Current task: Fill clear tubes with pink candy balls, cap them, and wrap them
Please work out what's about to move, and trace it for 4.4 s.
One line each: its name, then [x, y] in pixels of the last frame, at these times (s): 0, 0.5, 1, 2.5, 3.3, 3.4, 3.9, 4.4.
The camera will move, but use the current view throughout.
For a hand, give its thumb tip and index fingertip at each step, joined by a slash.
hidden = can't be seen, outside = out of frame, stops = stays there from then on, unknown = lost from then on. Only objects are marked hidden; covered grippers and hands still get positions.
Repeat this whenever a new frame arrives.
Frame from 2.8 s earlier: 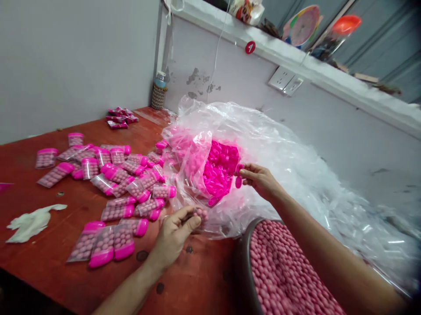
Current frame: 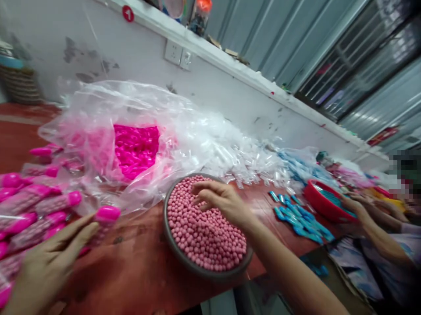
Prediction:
clear tube of pink candy balls: hidden hidden [231, 182] [186, 206] [105, 212] [101, 207] [119, 207] [134, 219]
pink plastic cap: hidden hidden hidden hidden hidden [149, 144] [135, 181] [144, 191]
right hand: [200, 192]/[193, 188] [240, 181]/[242, 180] [232, 184]/[229, 181] [204, 206]/[201, 205] [144, 152]/[144, 150] [143, 148]/[141, 146] [123, 185]/[122, 174] [127, 199]/[131, 184]

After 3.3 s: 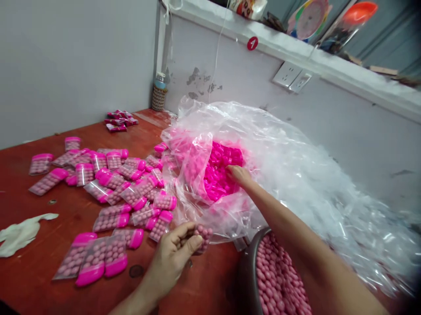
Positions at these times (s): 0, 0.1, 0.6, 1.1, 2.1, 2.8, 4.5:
clear tube of pink candy balls: [201, 238] [199, 229] [221, 239] [242, 270] [214, 289] [208, 275] [162, 210]
pink plastic cap: hidden [231, 164] [233, 207] [242, 222] [225, 270] [227, 253] [172, 203]
left hand: [203, 236]/[206, 228] [200, 231]/[204, 223] [224, 257]/[227, 242] outside/[260, 304] outside [214, 311]/[223, 280] [228, 250]/[227, 229]
right hand: [225, 170]/[224, 168] [228, 168]/[226, 164] [245, 234]/[239, 213] [264, 271]/[253, 237] outside/[220, 312] outside/[249, 290] [364, 269]/[352, 257]

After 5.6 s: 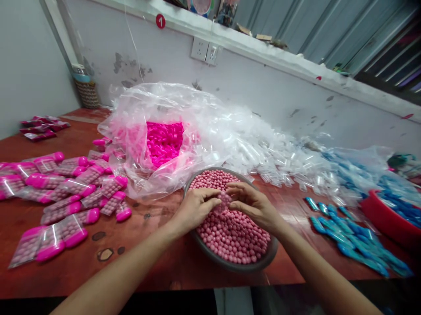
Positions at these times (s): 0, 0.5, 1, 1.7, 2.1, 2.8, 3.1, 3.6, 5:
clear tube of pink candy balls: [224, 201] [223, 199] [214, 195] [227, 195] [197, 193] [158, 204] [166, 195] [179, 209] [148, 201]
pink plastic cap: hidden hidden hidden hidden hidden hidden [182, 164] [183, 202] [152, 188]
left hand: [221, 200]/[229, 196] [216, 199]/[222, 202] [201, 192]/[206, 196] [218, 187]/[224, 192] [179, 182]/[186, 182] [127, 192]/[134, 188] [136, 191]/[145, 188] [157, 218]/[165, 215] [145, 196]/[148, 189]
right hand: [231, 204]/[226, 188] [223, 203]/[222, 200] [205, 197]/[203, 193] [224, 195]/[229, 197] [202, 163]/[201, 165] [161, 150]/[162, 150] [154, 161]/[154, 160] [166, 216]/[161, 217] [183, 202]/[186, 168]

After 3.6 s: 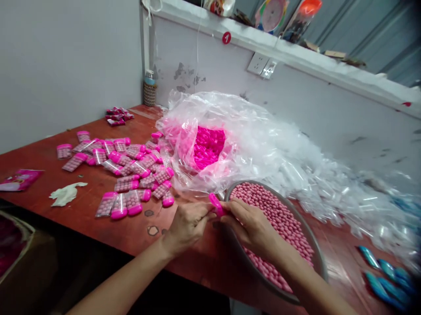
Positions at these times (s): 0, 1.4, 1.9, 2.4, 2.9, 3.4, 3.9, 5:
clear tube of pink candy balls: [212, 211] [184, 194] [154, 188] stops
pink plastic cap: [216, 206] [188, 183] [163, 184] stops
clear tube of pink candy balls: hidden hidden hidden [304, 198] [260, 210] [277, 212] [278, 216] [187, 182]
left hand: [214, 214]/[220, 213] [199, 191]/[199, 185] unknown
right hand: [225, 214]/[219, 214] [236, 206]/[243, 176] [293, 198]/[294, 197] [302, 199]/[301, 194] [262, 215]/[259, 217] [280, 221]/[278, 205] [283, 223]/[285, 221] [198, 154]/[198, 153]

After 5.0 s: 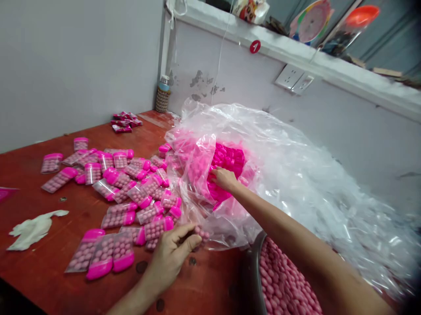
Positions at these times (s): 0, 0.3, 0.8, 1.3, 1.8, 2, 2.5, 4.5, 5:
clear tube of pink candy balls: [201, 234] [194, 222] [235, 261] outside [259, 307] [249, 311] [244, 307] [170, 220] [170, 220]
pink plastic cap: hidden [230, 170] [234, 231] outside [271, 288] [254, 291] [250, 277] [177, 214] [177, 214]
clear tube of pink candy balls: hidden hidden hidden hidden hidden hidden hidden [358, 256] [329, 266]
left hand: [201, 236]/[206, 231] [195, 225]/[199, 218] [246, 284]/[250, 276] outside outside outside outside/[268, 307] [223, 257]/[224, 237] [215, 306]/[221, 282]
right hand: [211, 177]/[212, 175] [227, 169]/[224, 170] [275, 287]/[265, 267] outside outside outside outside [349, 254]/[349, 251] [336, 276]/[340, 278]

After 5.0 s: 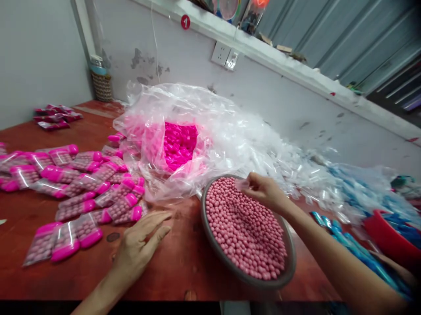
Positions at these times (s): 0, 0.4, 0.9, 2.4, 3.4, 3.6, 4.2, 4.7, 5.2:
clear tube of pink candy balls: [242, 185] [239, 206] [258, 207] [154, 194] [165, 209] [170, 220] [174, 225] [179, 228] [178, 243]
pink plastic cap: hidden hidden hidden [174, 144] [187, 208] [182, 210] [181, 223] [186, 225] [188, 237]
left hand: [166, 228]/[171, 215] [196, 226]/[200, 214] [255, 211]/[261, 211] [155, 194]/[160, 190] [164, 203]/[170, 198] [172, 213]/[177, 206] [171, 228]/[180, 216] [178, 226]/[187, 215] [176, 238]/[185, 226]
right hand: [245, 188]/[247, 189] [241, 210]/[238, 213] [256, 220]/[254, 207] [174, 147]/[176, 144] [176, 200]/[173, 196] [186, 216]/[184, 205] [186, 226]/[172, 213] [195, 233]/[183, 215] [192, 234]/[181, 224]

